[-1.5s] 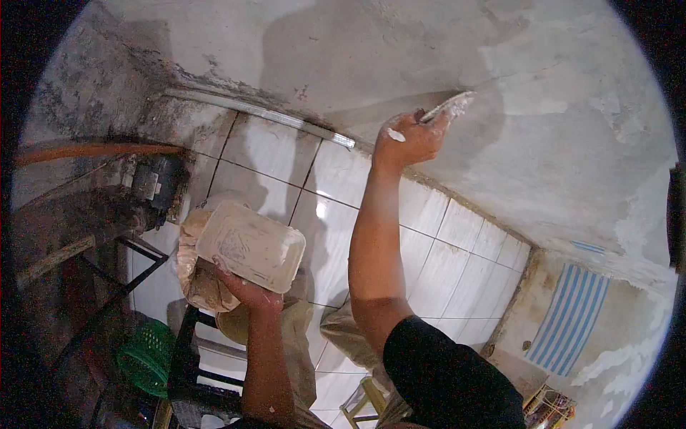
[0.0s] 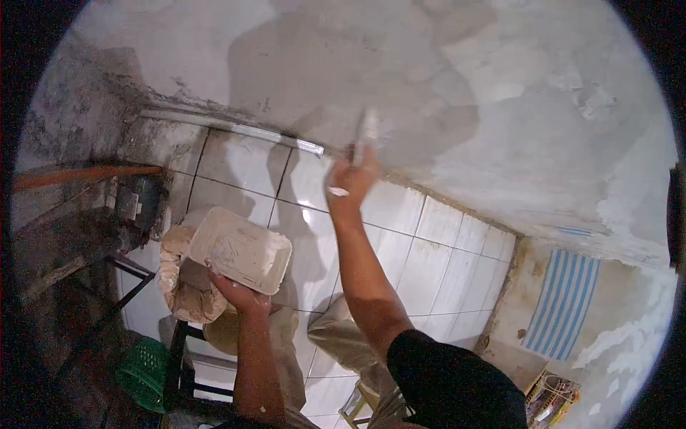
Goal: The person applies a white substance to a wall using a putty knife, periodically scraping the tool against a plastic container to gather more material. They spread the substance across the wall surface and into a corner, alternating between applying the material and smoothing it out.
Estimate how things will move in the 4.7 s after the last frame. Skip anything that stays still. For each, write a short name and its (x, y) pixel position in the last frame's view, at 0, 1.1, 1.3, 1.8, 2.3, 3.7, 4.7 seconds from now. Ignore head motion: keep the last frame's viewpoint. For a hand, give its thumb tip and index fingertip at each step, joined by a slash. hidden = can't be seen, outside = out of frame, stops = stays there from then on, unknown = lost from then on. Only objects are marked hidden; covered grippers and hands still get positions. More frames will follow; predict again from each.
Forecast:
plaster-coated red putty knife: (367, 132) (473, 117) (441, 75) (491, 140) (333, 85) (354, 66) (517, 114)
rectangular plastic putty container: (240, 251) (226, 250) (220, 253) (252, 259) (248, 245) (249, 239) (255, 268)
left hand: (206, 264)/(223, 241) (192, 270)/(209, 244) (187, 274)/(200, 245) (218, 273)/(238, 246) (214, 260)/(234, 236) (214, 253)/(233, 228) (215, 284)/(235, 251)
right hand: (348, 152)/(363, 138) (449, 118)/(473, 123) (396, 89)/(423, 82) (450, 142)/(466, 131) (318, 120)/(332, 106) (329, 118)/(347, 92) (479, 133)/(493, 127)

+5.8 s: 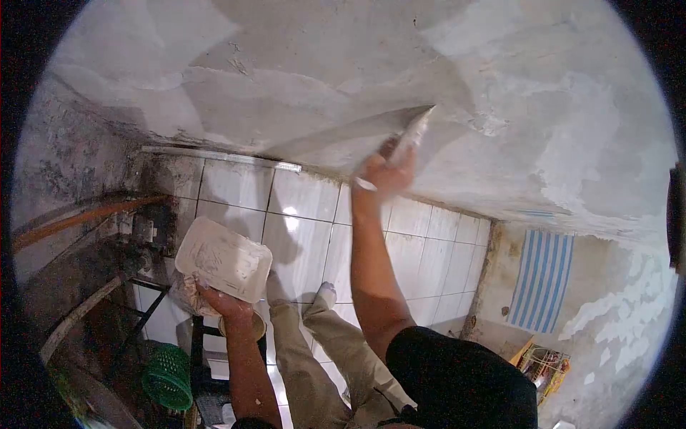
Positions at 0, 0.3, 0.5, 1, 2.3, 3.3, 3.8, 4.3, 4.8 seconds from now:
plaster-coated red putty knife: (414, 132) (305, 131) (393, 156) (373, 124) (450, 163) (405, 150) (461, 125) (437, 134) (536, 145)
rectangular plastic putty container: (224, 260) (223, 263) (222, 265) (244, 264) (256, 267) (278, 250) (286, 252) (295, 254) (297, 258)
right hand: (384, 147)/(405, 143) (298, 165)/(303, 152) (377, 179)/(381, 167) (352, 151)/(361, 141) (424, 182)/(432, 176) (391, 179)/(396, 164) (445, 155)/(461, 127) (423, 164)/(426, 154) (519, 167)/(528, 156)

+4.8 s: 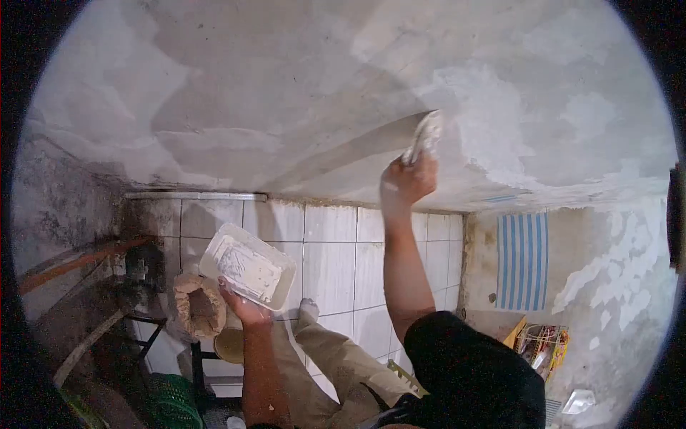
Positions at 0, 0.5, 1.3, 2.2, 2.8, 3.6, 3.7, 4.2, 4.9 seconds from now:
plaster-coated red putty knife: (426, 135) (447, 170) (434, 147) (349, 173) (336, 175) (368, 183) (403, 177) (294, 186) (296, 189)
rectangular plastic putty container: (249, 267) (249, 266) (249, 264) (247, 264) (246, 264) (245, 269) (246, 269) (249, 275) (267, 281)
right hand: (413, 158)/(419, 147) (427, 177)/(432, 174) (420, 164)/(425, 161) (349, 203)/(351, 192) (331, 197)/(329, 178) (361, 199)/(362, 196) (387, 184)/(392, 183) (292, 210)/(290, 192) (301, 211)/(297, 194)

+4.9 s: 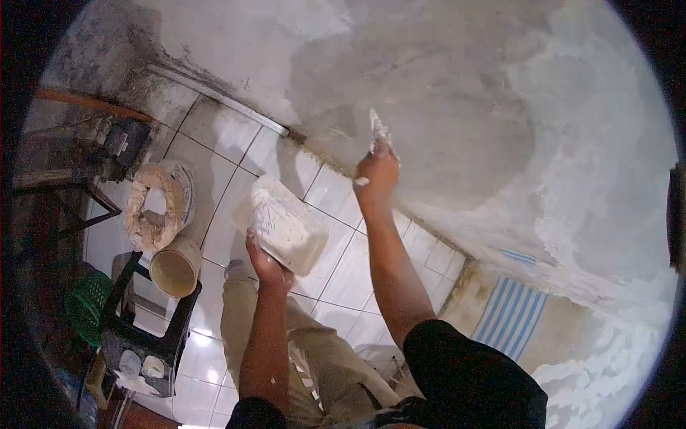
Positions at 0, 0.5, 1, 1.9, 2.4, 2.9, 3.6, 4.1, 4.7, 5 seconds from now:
plaster-coated red putty knife: (379, 132) (459, 108) (474, 157) (481, 159) (421, 168) (406, 172) (381, 158) (437, 150) (456, 130) (352, 135)
rectangular plastic putty container: (280, 225) (312, 225) (293, 216) (292, 213) (292, 212) (294, 213) (293, 215) (285, 226) (286, 219) (276, 224)
left hand: (245, 231)/(267, 211) (287, 224)/(296, 207) (261, 217)/(279, 197) unknown
right hand: (370, 161)/(376, 139) (431, 137)/(437, 126) (439, 175)/(450, 160) (459, 164)/(473, 166) (395, 189)/(407, 178) (402, 191)/(409, 180) (386, 181)/(392, 168) (417, 161)/(435, 153) (440, 145)/(457, 135) (352, 156)/(359, 136)

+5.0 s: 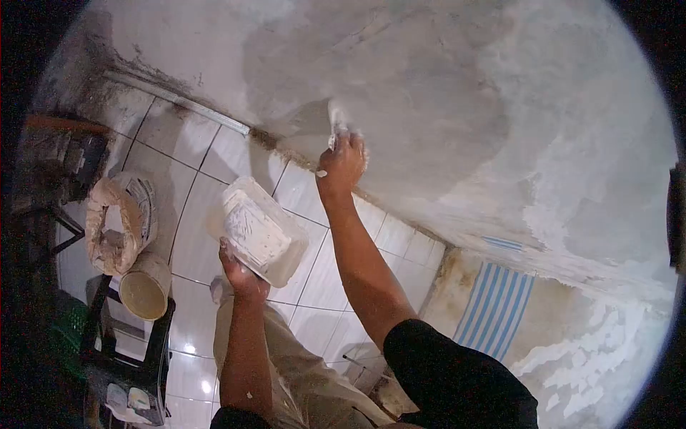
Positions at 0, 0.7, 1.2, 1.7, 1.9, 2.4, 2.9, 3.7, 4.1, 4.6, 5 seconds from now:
plaster-coated red putty knife: (341, 122) (337, 122) (360, 187) (366, 151) (392, 153) (435, 199) (426, 196) (326, 204) (314, 204) (322, 198) (407, 194)
rectangular plastic putty container: (257, 232) (255, 234) (259, 247) (286, 242) (308, 242) (324, 229) (310, 222) (282, 215) (287, 213) (311, 212) (299, 216)
left hand: (218, 240)/(243, 216) (217, 243)/(236, 223) (221, 254)/(239, 231) (252, 244)/(268, 225) (281, 240)/(295, 227) (298, 221)/(315, 213) (279, 213)/(300, 203) (264, 214)/(263, 200) (297, 212)/(268, 194) (324, 225)/(299, 190) (300, 220)/(269, 201)
right hand: (342, 146)/(350, 123) (320, 137)/(324, 120) (368, 190)/(367, 180) (388, 157)/(380, 148) (406, 154)/(400, 144) (438, 214)/(438, 204) (421, 201)/(423, 196) (334, 228)/(327, 208) (319, 223)/(312, 207) (323, 213)/(315, 201) (408, 202)/(405, 194)

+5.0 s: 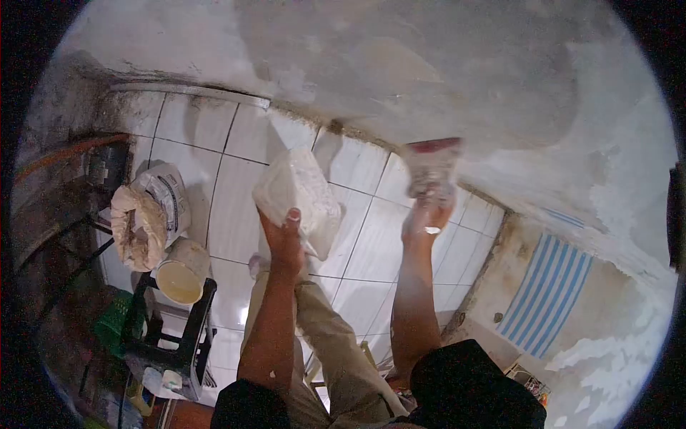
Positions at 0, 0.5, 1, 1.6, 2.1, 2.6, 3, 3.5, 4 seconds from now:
plaster-coated red putty knife: (432, 165) (426, 127) (345, 114) (374, 133) (469, 135) (379, 111) (374, 62) (513, 102) (392, 66)
rectangular plastic putty container: (298, 202) (281, 211) (274, 211) (277, 213) (242, 217) (229, 193) (217, 192) (197, 200) (192, 190)
left hand: (294, 209)/(267, 187) (271, 217)/(253, 196) (255, 219)/(248, 202) (245, 224)/(261, 205) (211, 225)/(228, 204) (196, 197)/(218, 181) (186, 197)/(210, 182) (160, 204)/(195, 183) (159, 199)/(181, 182)
right hand: (433, 176)/(431, 164) (403, 138)/(417, 128) (344, 138)/(346, 123) (367, 157)/(371, 141) (453, 135)/(459, 131) (362, 109)/(367, 105) (343, 96)/(359, 82) (495, 106)/(489, 99) (368, 92)/(390, 58)

